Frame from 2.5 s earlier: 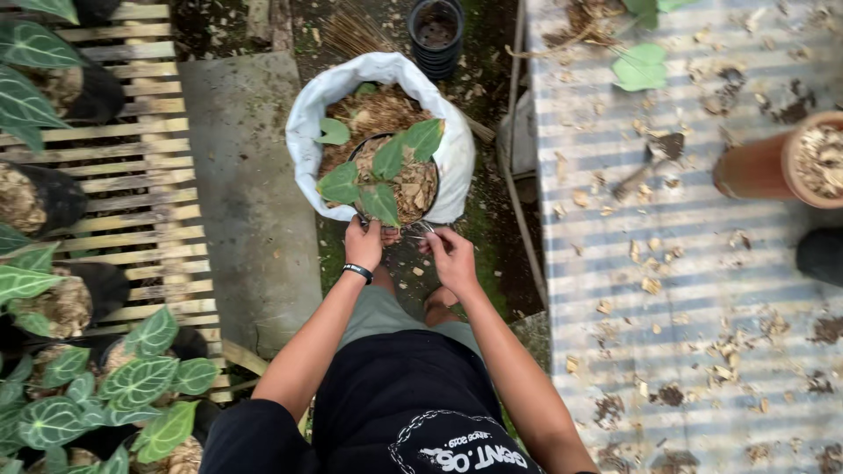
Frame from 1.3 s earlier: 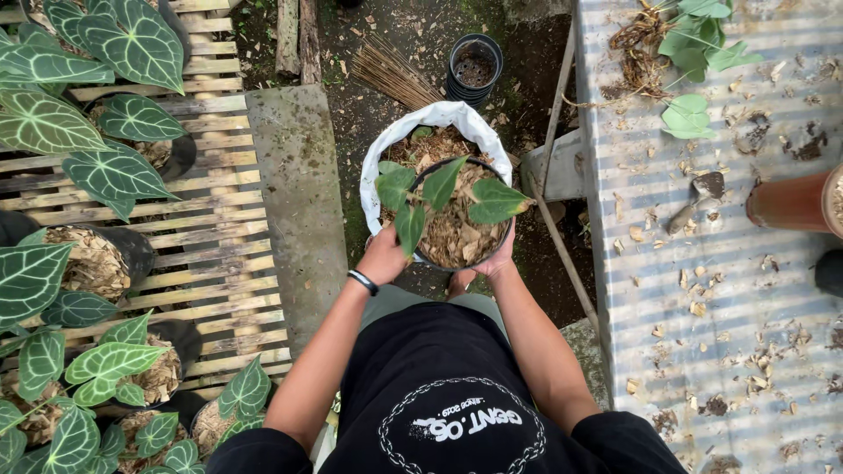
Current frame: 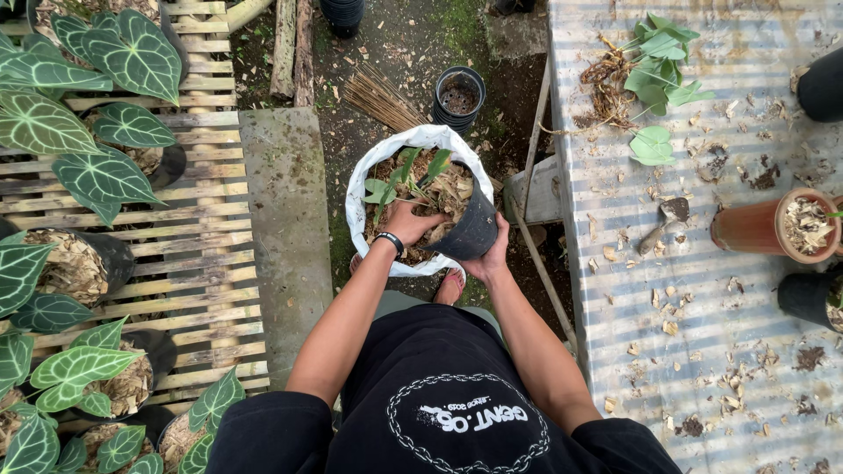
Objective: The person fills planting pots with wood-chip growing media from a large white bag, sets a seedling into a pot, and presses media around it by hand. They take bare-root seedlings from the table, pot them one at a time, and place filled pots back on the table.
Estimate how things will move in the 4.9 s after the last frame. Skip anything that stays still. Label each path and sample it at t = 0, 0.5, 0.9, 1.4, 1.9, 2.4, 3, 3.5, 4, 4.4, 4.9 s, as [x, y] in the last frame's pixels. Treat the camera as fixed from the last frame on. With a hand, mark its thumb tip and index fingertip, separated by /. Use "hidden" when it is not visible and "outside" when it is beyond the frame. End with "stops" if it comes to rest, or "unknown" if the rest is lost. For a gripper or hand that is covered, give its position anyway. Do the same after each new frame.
black plastic pot: [461, 221] [461, 224] [459, 219] [453, 218] [456, 215] [455, 195] [455, 194] [489, 213] [506, 123] [468, 93] [468, 93]
green-leaved seedling: [406, 184] [402, 184] [392, 180] [379, 179] [367, 180] [366, 190] [364, 204] [370, 211] [380, 209] [392, 197] [456, 181]
left hand: [446, 219]/[430, 204] [436, 208]/[427, 202] [426, 203]/[421, 195] [409, 194]/[393, 185] [395, 187]/[365, 182] [391, 189]/[357, 190] [389, 198]/[359, 201] [398, 206]/[370, 210] [409, 205]/[370, 212] [420, 204]/[394, 193] [437, 215]/[431, 192]
right hand: [501, 213]/[459, 208] [499, 207]/[462, 204] [495, 200]/[462, 201] [479, 194]/[472, 200] [471, 183]/[491, 186] [453, 176]/[490, 146] [442, 176]/[469, 139] [532, 195]/[505, 184] [559, 119]/[524, 117] [438, 199]/[439, 173] [438, 190]/[442, 180]

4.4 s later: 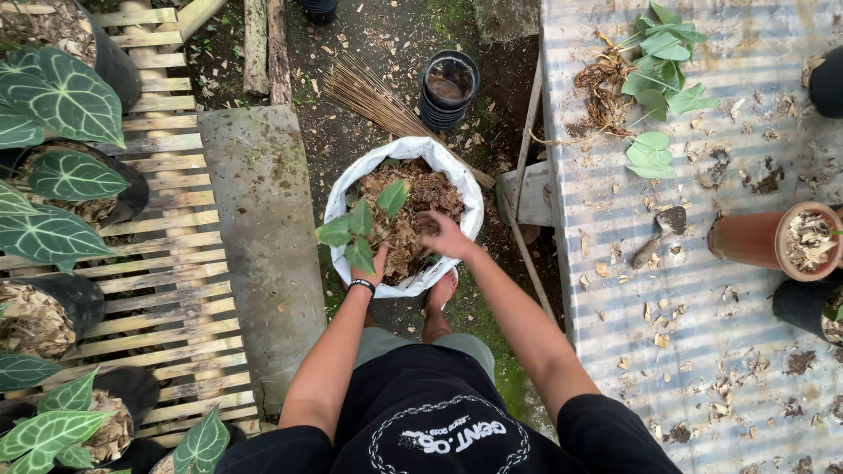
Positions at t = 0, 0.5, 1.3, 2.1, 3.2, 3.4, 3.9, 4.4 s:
green-leaved seedling: [362, 226] [428, 215] [411, 218] [416, 241] [416, 241] [414, 242] [409, 248] [408, 247]
left hand: [391, 236]/[364, 222] [409, 250]/[401, 224] [408, 246]/[402, 235] [409, 233]/[410, 235] [415, 253]/[413, 241] [410, 256]/[412, 242] [405, 257]/[404, 242] [398, 250]/[391, 236]
right hand: [407, 238]/[408, 206] [406, 231]/[410, 218] [416, 232]/[423, 221] [421, 235]/[419, 232] [422, 239]/[419, 244] [420, 234]/[414, 241] [416, 233]/[409, 243] [425, 241]/[414, 250]

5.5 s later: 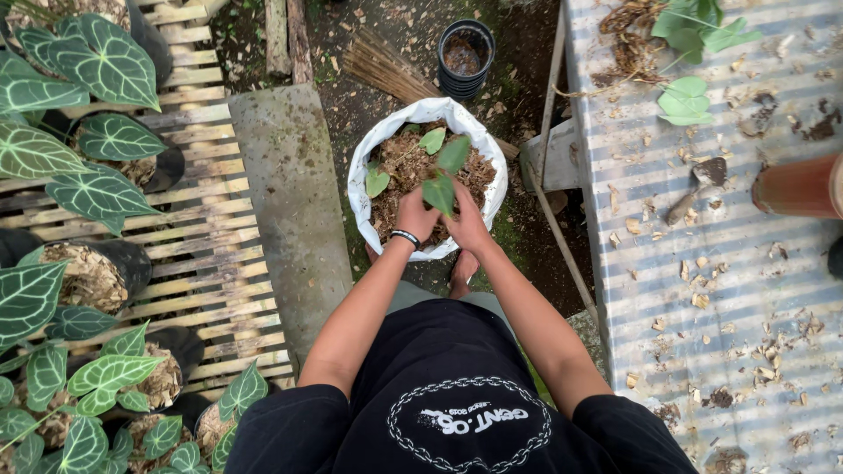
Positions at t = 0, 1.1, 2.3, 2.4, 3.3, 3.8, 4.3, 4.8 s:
green-leaved seedling: [443, 178] [403, 91] hidden hidden hidden hidden hidden hidden
large white bag of wood-chip media: [427, 179] [414, 157] [425, 171] [425, 171] [440, 171] [518, 167] [501, 165] [491, 173]
left hand: [444, 200]/[438, 180] [351, 152]/[344, 138] [374, 204]/[375, 199] [375, 201]/[375, 199] [387, 168]/[385, 186] [469, 163]/[462, 183] [449, 167]/[440, 180] [438, 182]/[432, 195]
right hand: [438, 209]/[446, 171] [361, 119]/[379, 85] [372, 176]/[376, 147] [377, 176]/[375, 151] [510, 164]/[513, 162] [581, 168]/[573, 176] [577, 173]/[577, 188] [563, 181]/[564, 189]

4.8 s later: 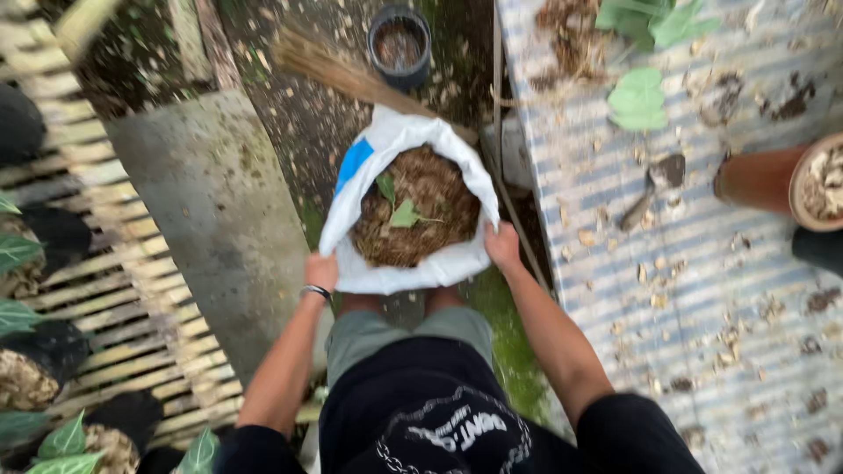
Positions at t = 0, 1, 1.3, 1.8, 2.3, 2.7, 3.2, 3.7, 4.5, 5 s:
large white bag of wood-chip media: [410, 204] [375, 214] [411, 218] [399, 226] [400, 237] [384, 241] [415, 219] [408, 224] [405, 221] [392, 211]
left hand: [345, 232]/[343, 242] [273, 207]/[276, 217] [328, 220]/[333, 233] [313, 228]/[309, 241] [301, 242]/[294, 247] [295, 243]/[291, 246] [329, 213]/[324, 220] [351, 219]/[320, 182] [373, 206]/[322, 156] [349, 270]/[313, 256]
right hand: [483, 214]/[488, 218] [425, 194]/[434, 205] [461, 187]/[481, 212] [489, 204]/[488, 219] [461, 218]/[461, 229] [458, 235]/[459, 241] [484, 202]/[495, 204] [450, 263]/[485, 278] [429, 303]/[461, 302] [474, 339]/[480, 321]

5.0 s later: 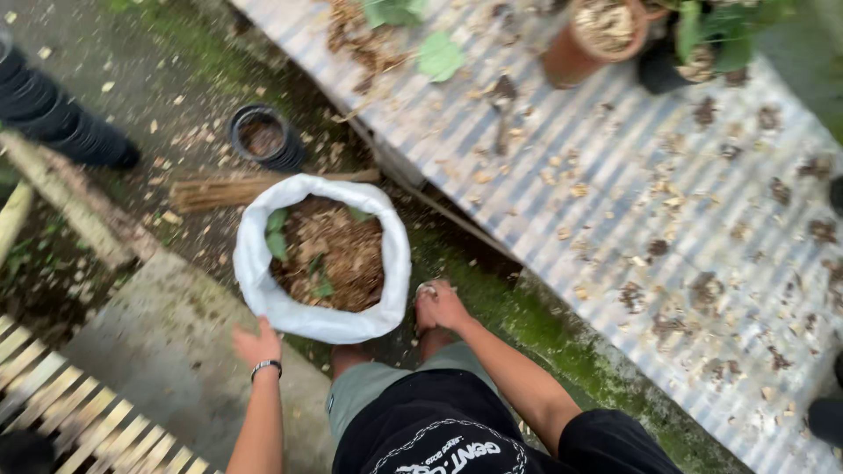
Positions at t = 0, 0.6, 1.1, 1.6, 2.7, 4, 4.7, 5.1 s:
terracotta-colored pot: [593, 39] [593, 39] [593, 39] [573, 49] [451, 222] [306, 288] [345, 255] [334, 249]
left hand: [271, 298]/[237, 309] [412, 278]/[406, 288] [420, 284]/[410, 289] [466, 267]/[447, 267] [470, 247]/[457, 248] [261, 331]/[264, 329] [296, 329]/[295, 337] [301, 335]/[293, 340]
right hand: [417, 294]/[415, 277] [570, 254]/[557, 245] [669, 174]/[660, 172] [649, 28]/[644, 32] [531, 181]/[513, 176] [292, 318]/[248, 271] [323, 282]/[304, 234] [330, 293]/[296, 244]

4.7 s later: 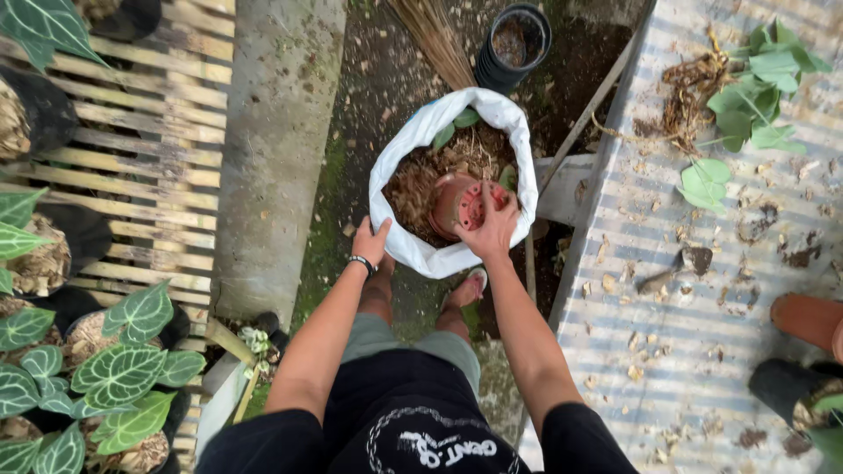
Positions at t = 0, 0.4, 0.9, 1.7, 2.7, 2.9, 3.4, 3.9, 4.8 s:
terracotta-colored pot: [466, 207] [473, 202] [415, 180] [488, 192] [515, 214] [511, 208] [507, 213] [526, 235] [299, 144]
left hand: [394, 213]/[379, 212] [392, 222]/[377, 213] [385, 228]/[380, 217] [382, 226]/[375, 221] [425, 156]/[398, 136] [431, 161]/[401, 138] [440, 161]/[418, 143] [438, 235]/[452, 233] [294, 185]/[273, 171]
right hand: [456, 217]/[494, 174] [459, 236]/[497, 183] [398, 205]/[408, 146] [475, 223]/[521, 188] [478, 246]/[523, 207] [474, 249]/[507, 206] [492, 243]/[543, 212] [562, 272]/[523, 236] [486, 228]/[483, 225]

